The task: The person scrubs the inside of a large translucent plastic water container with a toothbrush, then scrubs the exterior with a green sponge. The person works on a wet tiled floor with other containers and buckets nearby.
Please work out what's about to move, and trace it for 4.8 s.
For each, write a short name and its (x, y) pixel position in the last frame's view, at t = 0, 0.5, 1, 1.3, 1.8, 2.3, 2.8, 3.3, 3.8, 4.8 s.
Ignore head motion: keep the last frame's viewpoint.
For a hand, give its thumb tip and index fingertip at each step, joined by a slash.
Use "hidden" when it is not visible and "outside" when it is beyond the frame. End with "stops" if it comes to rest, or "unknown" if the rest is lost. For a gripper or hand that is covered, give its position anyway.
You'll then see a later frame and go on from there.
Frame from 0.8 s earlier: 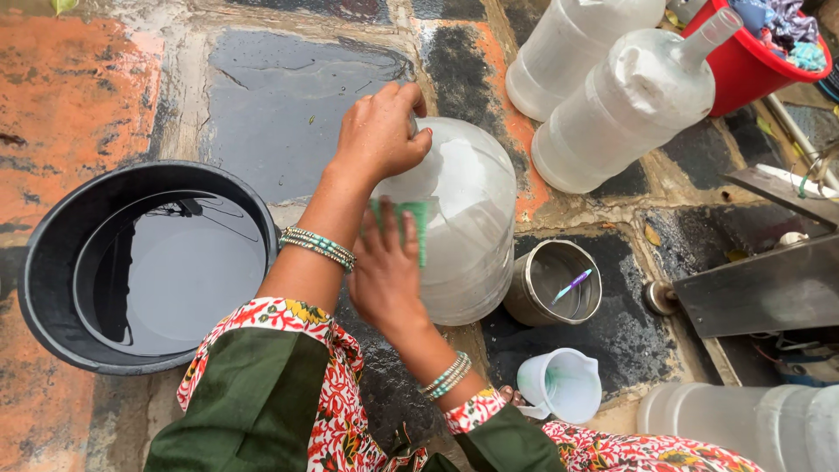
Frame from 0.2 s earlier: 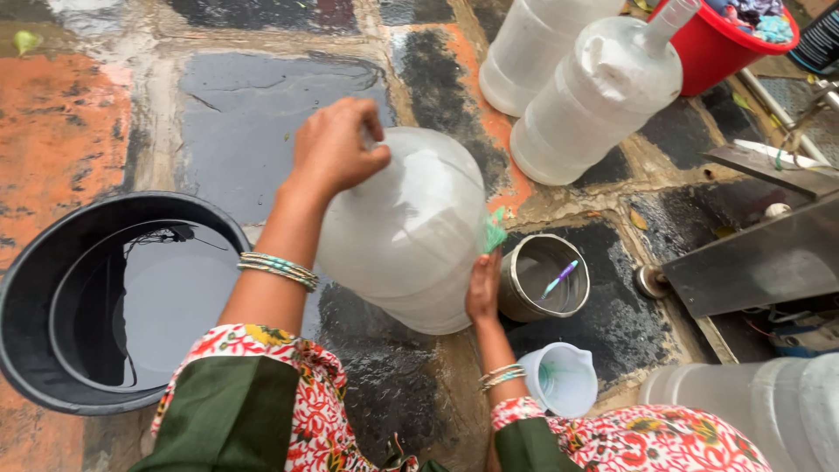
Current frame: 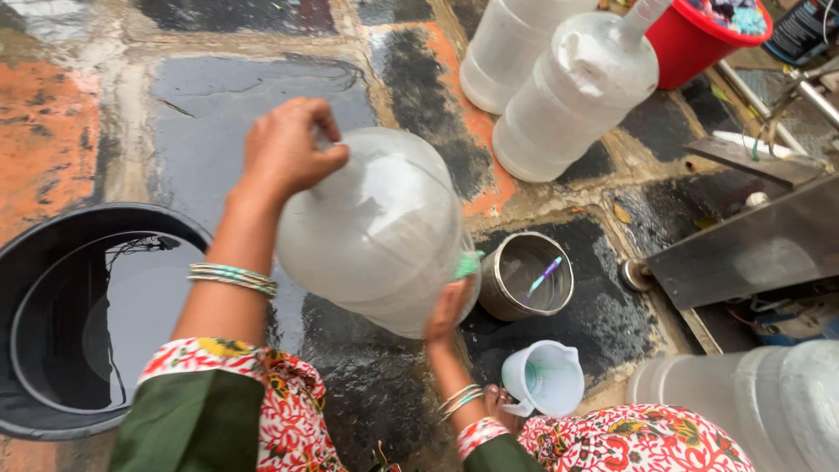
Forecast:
large translucent plastic water container: (378, 229) (371, 225) (365, 229) (352, 232) (356, 224) (356, 230) (360, 231) (359, 231) (358, 225) (366, 232)
green scrubbing sponge: (465, 266) (461, 256) (464, 264) (466, 268) (438, 261) (450, 259) (461, 257) (464, 272) (445, 292) (467, 241)
left hand: (341, 151)/(330, 140) (327, 162)/(311, 147) (301, 154)/(287, 142) (282, 147)/(268, 136) (281, 142)/(270, 131) (282, 144)/(276, 139) (300, 139)/(269, 123) (295, 138)/(264, 122) (293, 134)/(267, 122) (302, 131)/(281, 121)
right hand: (447, 283)/(468, 257) (457, 275)/(466, 245) (481, 295)/(457, 281) (475, 270)/(470, 258) (432, 282)/(451, 251) (481, 306)/(438, 291) (471, 271)/(466, 254) (459, 282)/(477, 258) (435, 297)/(458, 269) (483, 242)/(482, 232)

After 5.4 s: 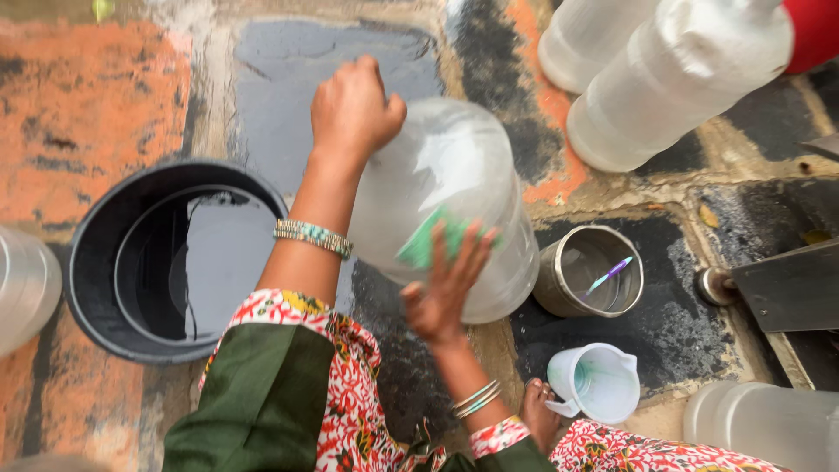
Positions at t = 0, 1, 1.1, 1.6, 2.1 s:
large translucent plastic water container: (443, 199) (427, 233) (422, 234) (416, 216) (417, 205)
green scrubbing sponge: (439, 240) (517, 191) (502, 190) (507, 216) (494, 204)
left hand: (390, 98)/(371, 87) (392, 117)/(385, 109) (381, 113)/(373, 106) (352, 107)/(343, 100) (342, 98)/(330, 98)
right hand: (415, 282)/(443, 220) (529, 222)/(519, 193) (488, 250)/(499, 189) (517, 238)/(514, 214) (493, 248)/(497, 201)

